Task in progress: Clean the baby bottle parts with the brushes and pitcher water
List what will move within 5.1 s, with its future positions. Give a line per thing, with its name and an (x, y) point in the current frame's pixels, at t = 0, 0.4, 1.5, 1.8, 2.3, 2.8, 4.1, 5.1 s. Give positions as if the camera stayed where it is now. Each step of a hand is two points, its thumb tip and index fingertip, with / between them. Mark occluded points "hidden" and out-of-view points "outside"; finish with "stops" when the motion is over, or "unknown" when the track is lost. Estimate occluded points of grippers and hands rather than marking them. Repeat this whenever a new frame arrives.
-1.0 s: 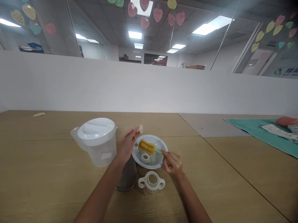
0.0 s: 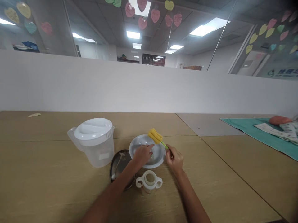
yellow sponge brush with green handle: (160, 141) (160, 141) (158, 142) (160, 141) (162, 140) (154, 147) (154, 147) (159, 145)
clear dome bottle cap: (146, 140) (142, 132) (128, 164) stops
white screw collar ring: (143, 157) (143, 157) (143, 157) (143, 157) (143, 157) (143, 157) (142, 158) (130, 167)
clear silicone nipple: (151, 158) (151, 158) (151, 158) (151, 158) (147, 149) (140, 136) hidden hidden
right hand: (169, 150)/(166, 146) (168, 152)/(165, 147) (169, 152)/(165, 148) (169, 151)/(166, 147) (170, 151)/(167, 147) (167, 155)/(164, 151) (166, 154)/(162, 151) (170, 154)/(167, 151)

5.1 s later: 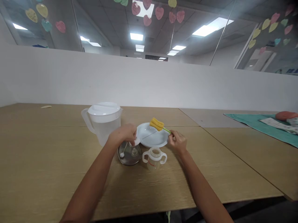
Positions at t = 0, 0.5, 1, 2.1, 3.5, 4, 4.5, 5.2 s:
yellow sponge brush with green handle: (162, 128) (164, 126) (171, 120) (158, 130) (168, 131) (172, 139) stops
baby bottle with white handles: (155, 158) (155, 158) (161, 156) (146, 127) (160, 152) stops
white screw collar ring: (136, 140) (135, 153) hidden (134, 153) stops
weighted straw with round top: (124, 149) (124, 149) (124, 149) (124, 149) (124, 149) (124, 149) (124, 140) (150, 111)
thin wire straw brush: (150, 134) (150, 134) (150, 134) hidden hidden (146, 136) (156, 124) (169, 96)
left hand: (135, 145)/(134, 141) (143, 148)/(139, 144) (165, 164)/(166, 149) (151, 129)/(157, 125) (158, 152)/(161, 134) unknown
right hand: (173, 135)/(169, 133) (173, 134)/(170, 132) (179, 132)/(175, 126) (164, 134)/(160, 131) (172, 134)/(171, 130) (149, 134)/(149, 138) (156, 120)/(152, 118) (157, 106)/(156, 106)

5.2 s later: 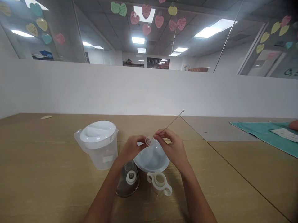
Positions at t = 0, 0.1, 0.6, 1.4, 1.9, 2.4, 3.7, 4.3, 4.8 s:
weighted straw with round top: (148, 143) (148, 142) (151, 141) (151, 140) (151, 139) (150, 145) (149, 142) (159, 145) (151, 152)
thin wire straw brush: (169, 125) (168, 124) (171, 123) (173, 122) (175, 122) (165, 137) hidden (178, 136) (189, 134)
left hand: (149, 144)/(151, 142) (149, 143)/(151, 141) (154, 141)/(157, 141) (151, 141)/(155, 142) (151, 142)/(156, 143) (151, 146)/(155, 148) (152, 141)/(155, 144) (159, 147)/(162, 149) (151, 151)/(154, 152)
right hand: (156, 136)/(155, 136) (156, 136)/(155, 136) (160, 132)/(159, 133) (160, 133)/(159, 133) (161, 133)/(160, 134) (173, 129)/(165, 132) (154, 135)/(152, 140) (195, 127)/(192, 133) (208, 125)/(206, 128)

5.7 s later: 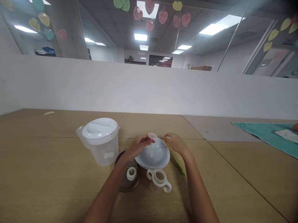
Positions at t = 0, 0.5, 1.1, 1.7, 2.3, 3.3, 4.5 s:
white screw collar ring: (132, 173) (132, 173) (132, 173) (132, 173) (132, 173) (132, 173) (158, 164)
weighted straw with round top: (152, 141) (163, 153) (165, 158) (161, 165) (157, 173) (156, 175) hidden
thin wire straw brush: (159, 148) hidden hidden hidden hidden (151, 157) (151, 157)
left hand: (152, 140)/(155, 141) (164, 156)/(167, 153) (159, 185)/(165, 173) (160, 185)/(156, 171) (158, 187)/(153, 170) (130, 172)/(135, 164) (155, 154)/(156, 161)
right hand: (165, 137)/(163, 139) (162, 152)/(158, 141) (162, 157)/(158, 144) (161, 160)/(157, 147) (161, 163)/(156, 148) (160, 167)/(156, 151) (149, 174)/(151, 166)

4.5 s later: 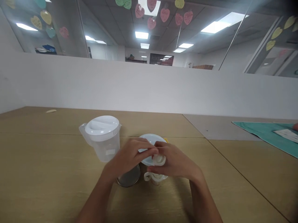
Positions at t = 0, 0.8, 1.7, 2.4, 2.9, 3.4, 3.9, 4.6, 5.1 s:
baby bottle with white handles: (156, 178) (155, 180) (155, 184) (156, 183) (158, 182) (156, 183) (155, 182) (155, 180) (156, 179)
white screw collar ring: (159, 159) (158, 173) (158, 176) (159, 176) (160, 176) (158, 176) (158, 175) stops
clear silicone nipple: (158, 154) (158, 171) (160, 172) (160, 172) (160, 172) (160, 172) (159, 171) stops
left hand: (157, 149)/(157, 156) (157, 190)/(152, 167) (157, 189)/(156, 169) (155, 189)/(152, 167) (157, 191)/(157, 168) (154, 187)/(153, 167) (157, 190)/(158, 170) (146, 182)/(147, 161) (132, 162)/(131, 155)
right hand: (150, 169)/(153, 161) (154, 172)/(153, 167) (159, 173)/(154, 168) (160, 178)/(166, 159) (167, 181)/(165, 164) (156, 179)/(161, 169) (157, 179)/(156, 169) (152, 181)/(161, 169) (152, 182)/(163, 168)

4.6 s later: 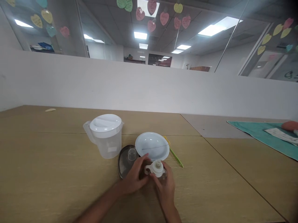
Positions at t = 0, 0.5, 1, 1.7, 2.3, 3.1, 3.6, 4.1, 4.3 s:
clear dome bottle cap: (132, 154) (132, 156) (161, 166) (157, 164) (158, 165) (156, 166) (156, 165) (171, 150) (160, 148)
left hand: (148, 175)/(148, 156) (133, 158)/(133, 151) (163, 173)/(164, 160) (160, 173)/(160, 159) (160, 172)/(159, 158) (156, 175)/(154, 160) (157, 179)/(152, 160) stops

